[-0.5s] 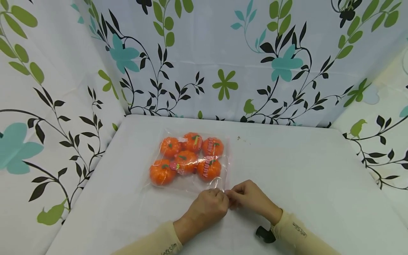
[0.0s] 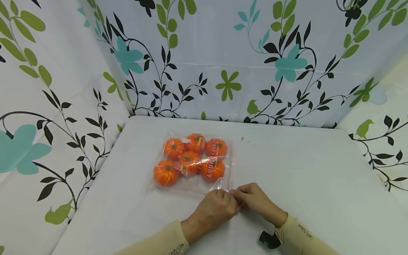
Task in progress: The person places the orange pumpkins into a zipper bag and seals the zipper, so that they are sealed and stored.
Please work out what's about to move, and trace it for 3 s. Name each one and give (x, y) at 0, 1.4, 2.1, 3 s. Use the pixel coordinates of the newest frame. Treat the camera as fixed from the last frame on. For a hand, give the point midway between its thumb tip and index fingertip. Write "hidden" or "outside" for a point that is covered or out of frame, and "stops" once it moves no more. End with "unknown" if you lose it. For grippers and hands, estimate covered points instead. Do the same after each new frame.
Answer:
clear zipper bag of orange pumpkins: (193, 162) (193, 162) (196, 162) (202, 160)
left hand: (229, 202) (226, 194) (225, 196) (223, 198)
right hand: (227, 197) (227, 178) (232, 157) (240, 137)

